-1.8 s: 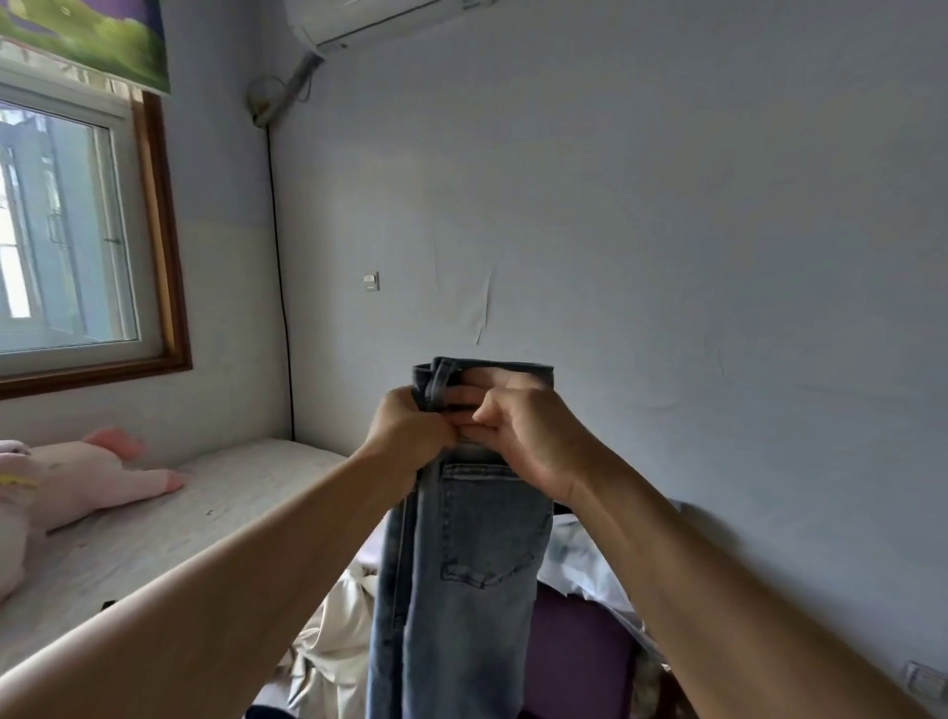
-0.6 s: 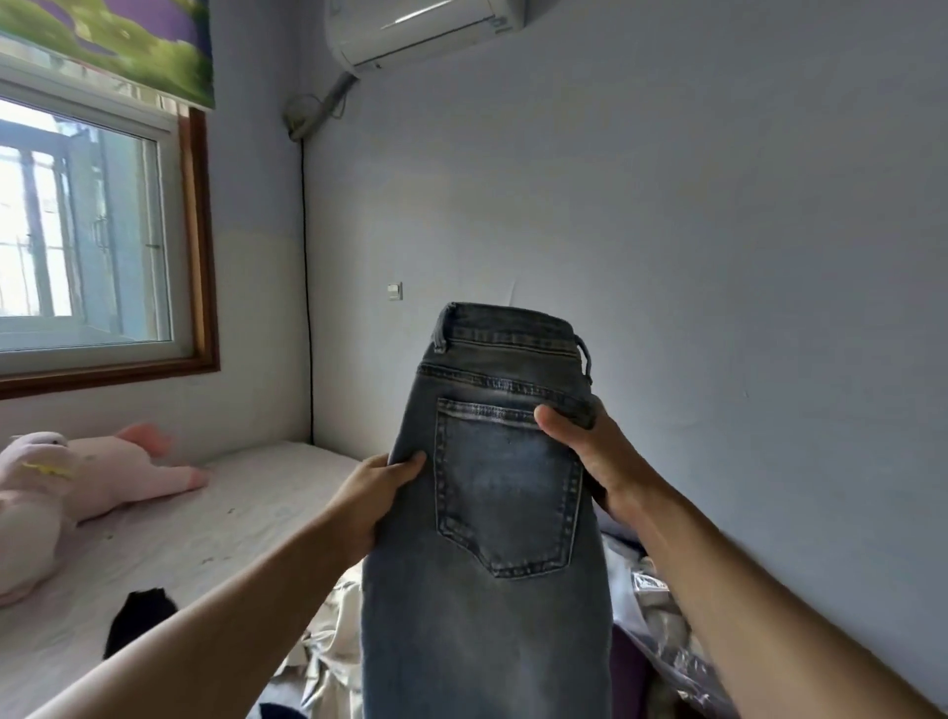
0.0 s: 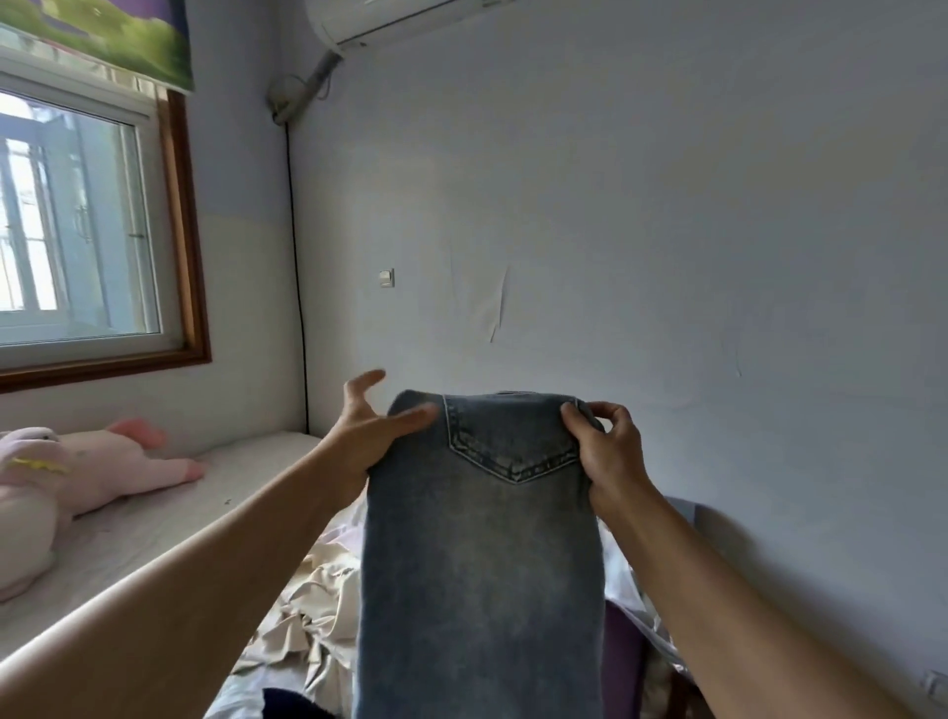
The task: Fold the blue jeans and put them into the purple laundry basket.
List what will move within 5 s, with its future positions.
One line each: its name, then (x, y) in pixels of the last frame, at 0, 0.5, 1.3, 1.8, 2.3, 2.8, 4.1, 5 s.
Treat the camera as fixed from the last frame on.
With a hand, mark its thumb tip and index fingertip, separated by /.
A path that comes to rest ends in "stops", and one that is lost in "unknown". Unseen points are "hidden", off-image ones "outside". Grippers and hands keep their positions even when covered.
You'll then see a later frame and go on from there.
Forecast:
blue jeans: (483, 563) (478, 565) (469, 559) (471, 565) (484, 546) (479, 532) (496, 609) (502, 635)
left hand: (439, 414)/(413, 385) (440, 423)/(404, 371) (423, 416)/(416, 418) (472, 395)/(470, 397) (461, 462)/(466, 472) (441, 428)/(451, 441) (437, 490)/(450, 488) (506, 541)/(493, 505)
right hand: (560, 403)/(577, 406) (565, 458)/(574, 404) (568, 445)/(587, 449) (500, 401)/(516, 424) (501, 416)/(538, 371) (531, 474)/(535, 486) (559, 523)/(561, 481) (535, 584)/(541, 455)

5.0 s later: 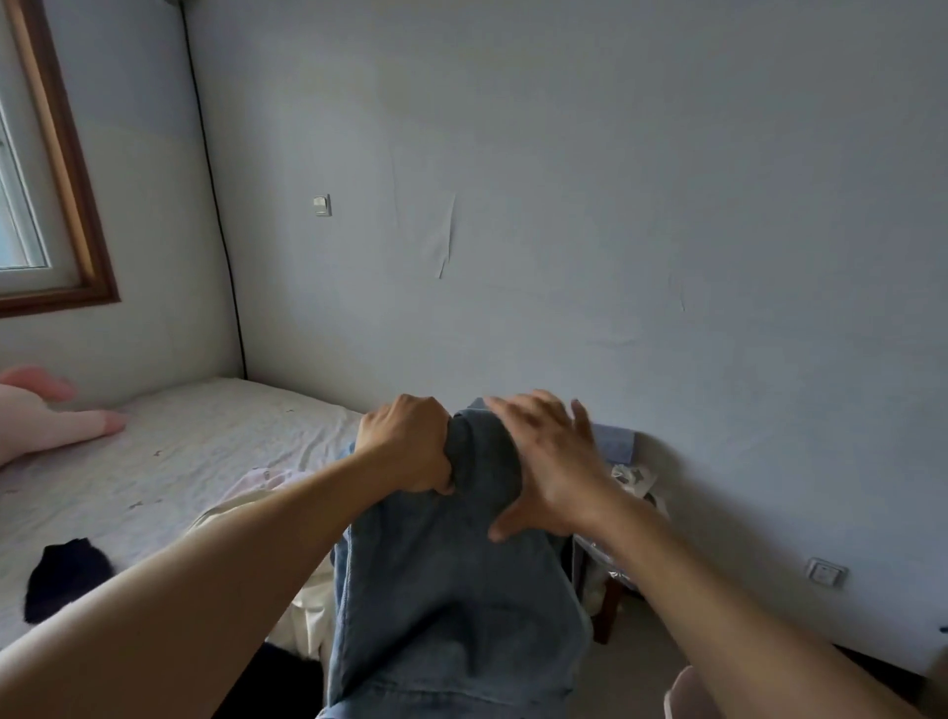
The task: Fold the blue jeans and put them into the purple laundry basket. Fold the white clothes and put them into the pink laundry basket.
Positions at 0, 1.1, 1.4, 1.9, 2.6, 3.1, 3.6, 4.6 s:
blue jeans: (452, 571) outside outside outside outside outside outside hidden
left hand: (453, 482)/(440, 445) (583, 666)/(591, 635) outside/(662, 717) outside outside outside outside outside
right hand: (485, 523)/(491, 391) (636, 686)/(633, 638) outside outside outside outside outside outside/(183, 707)

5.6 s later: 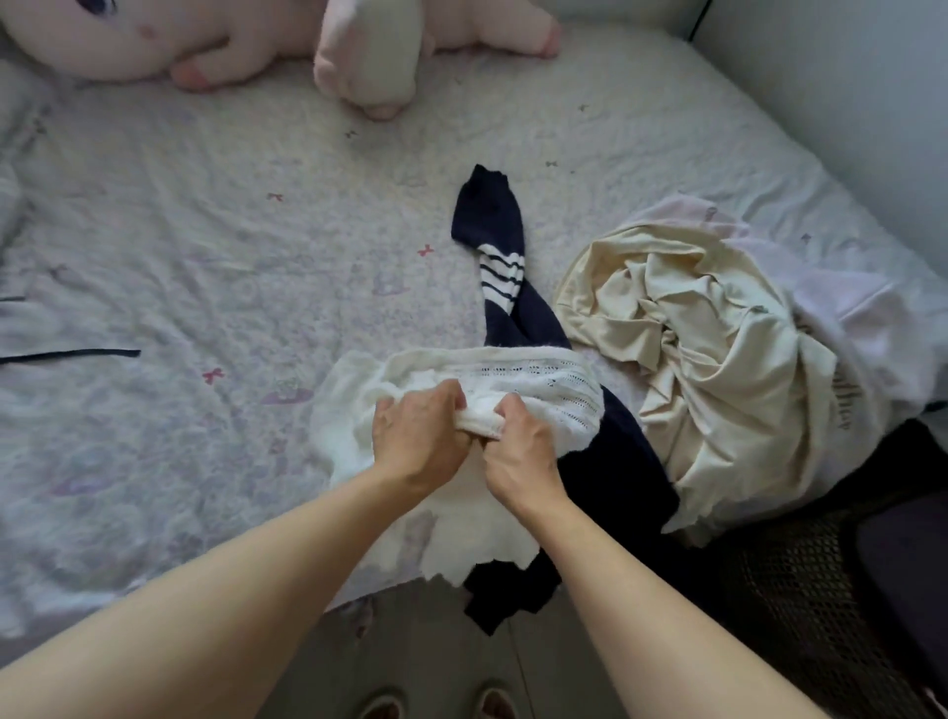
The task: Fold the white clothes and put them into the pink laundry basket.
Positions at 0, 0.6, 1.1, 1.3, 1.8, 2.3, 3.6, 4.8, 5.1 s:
white knit cardigan: (452, 445) (572, 428) (757, 419) (880, 408) outside outside outside outside outside
left hand: (467, 413)/(460, 400) (618, 303)/(658, 309) unknown
right hand: (495, 434)/(490, 420) (672, 302)/(745, 220) unknown

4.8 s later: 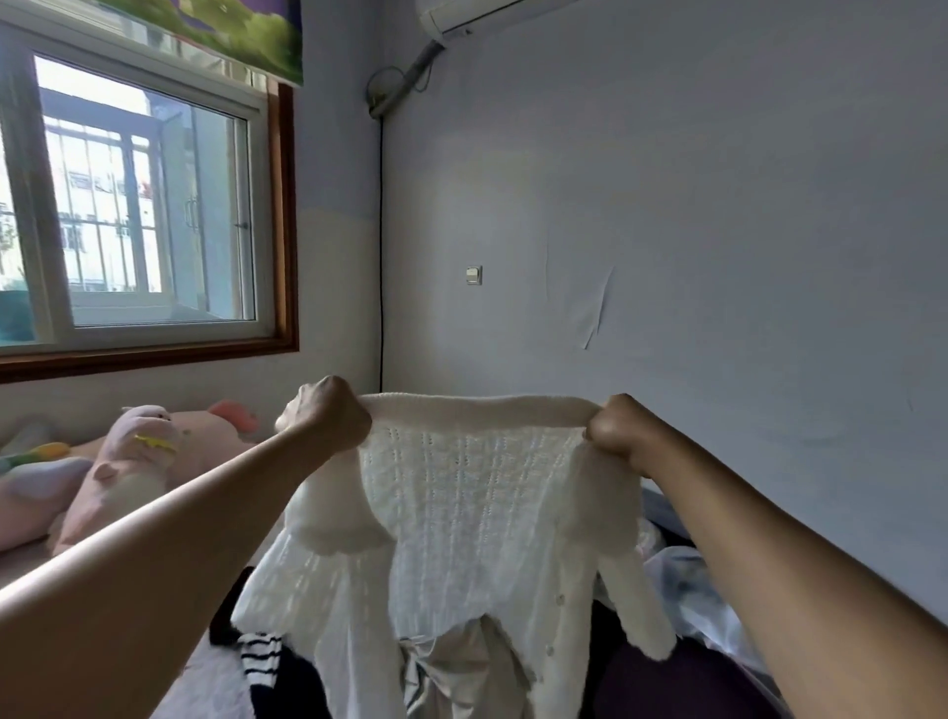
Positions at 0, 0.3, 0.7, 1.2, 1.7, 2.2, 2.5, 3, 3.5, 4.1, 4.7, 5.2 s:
white knit cardigan: (467, 534) (475, 543) (466, 546) (468, 576) (466, 575) (504, 566) (512, 572) (518, 569) (529, 605) (564, 667) outside outside
left hand: (351, 423)/(342, 416) (369, 419)/(366, 415) (379, 416)/(372, 400) (418, 435)/(402, 459) (476, 436)/(484, 431) (495, 434)/(497, 442) (517, 431)/(534, 460) (542, 434)/(542, 466) (526, 478)/(543, 487) (558, 565)/(546, 544) (626, 624)/(633, 611) (748, 705)/(769, 701)
right hand: (595, 431)/(595, 430) (570, 458)/(564, 446) (609, 431)/(617, 444) (527, 435)/(522, 449) (472, 471)/(461, 453) (546, 501)/(552, 490) (590, 453)/(562, 464) (558, 443)/(554, 430) (583, 545)/(565, 441) (624, 519)/(624, 521) (663, 641)/(661, 612) outside

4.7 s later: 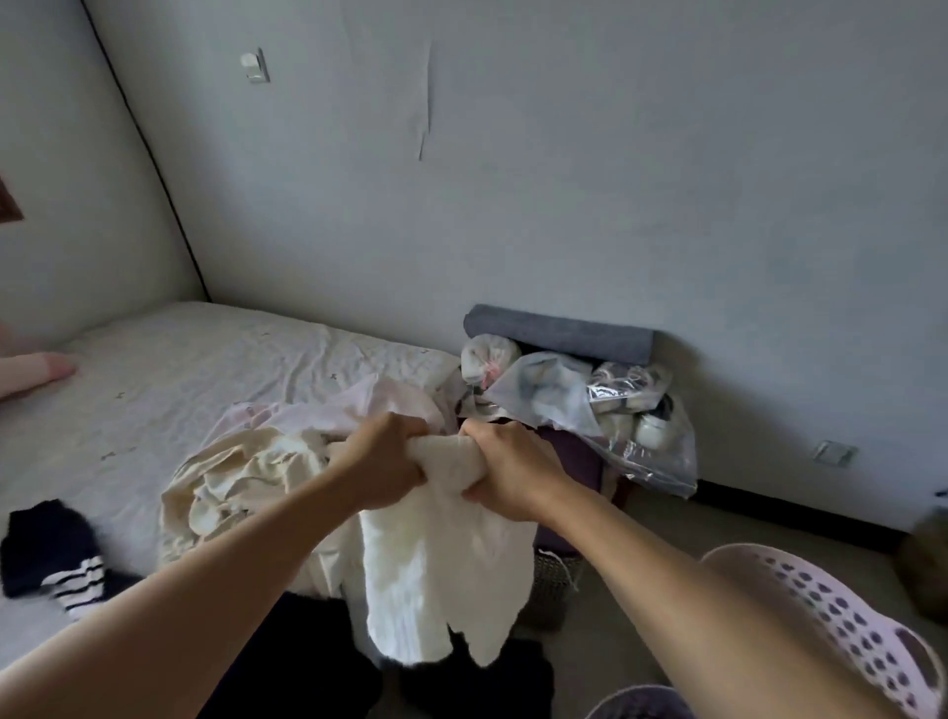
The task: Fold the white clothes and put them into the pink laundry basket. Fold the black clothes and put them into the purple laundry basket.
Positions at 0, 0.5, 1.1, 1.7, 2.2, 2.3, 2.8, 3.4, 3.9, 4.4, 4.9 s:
white knit cardigan: (444, 549) (578, 609) (723, 671) (800, 639) (759, 682) (759, 682) (759, 682) (759, 682) hidden hidden hidden
dark navy sweater with white stripes: (296, 664) (296, 664) (296, 664) (296, 664) (296, 664) (296, 664) (296, 664) (296, 664) (296, 664) (296, 664) (272, 710)
left hand: (422, 470)/(433, 453) (552, 499)/(571, 489) (773, 557)/(771, 536) (889, 548)/(893, 533) (879, 593)/(859, 557) (867, 592)/(846, 560) (711, 556)/(697, 534) (447, 567)/(436, 550) (243, 630)/(235, 611) (188, 680)/(150, 656) (211, 651)/(164, 655)
right hand: (460, 477)/(461, 447) (602, 530)/(601, 498) (834, 593)/(831, 559) outside (912, 616)/(907, 584) (898, 614)/(897, 588) (741, 561)/(737, 541) (488, 558)/(492, 531) (289, 603)/(297, 575) (217, 641)/(212, 601) (215, 610)/(198, 619)

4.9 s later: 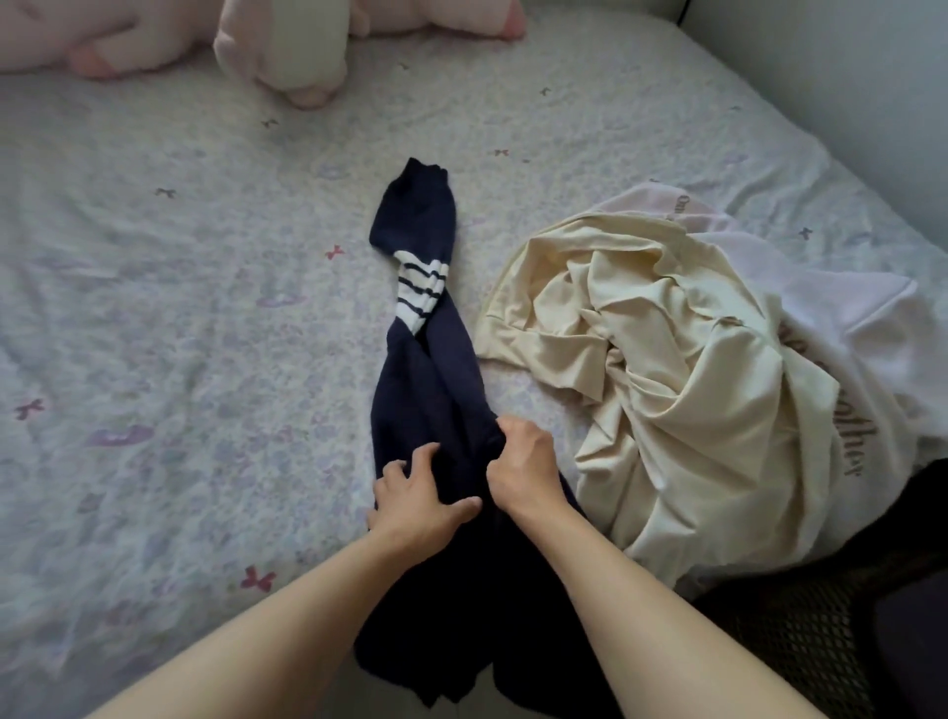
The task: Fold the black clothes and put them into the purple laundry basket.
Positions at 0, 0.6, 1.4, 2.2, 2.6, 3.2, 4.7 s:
dark navy sweater with white stripes: (467, 541) (482, 504) (610, 397) hidden hidden hidden hidden
left hand: (475, 494)/(432, 438) (387, 427)/(391, 434) unknown
right hand: (510, 455)/(489, 447) (506, 383)/(506, 387) unknown

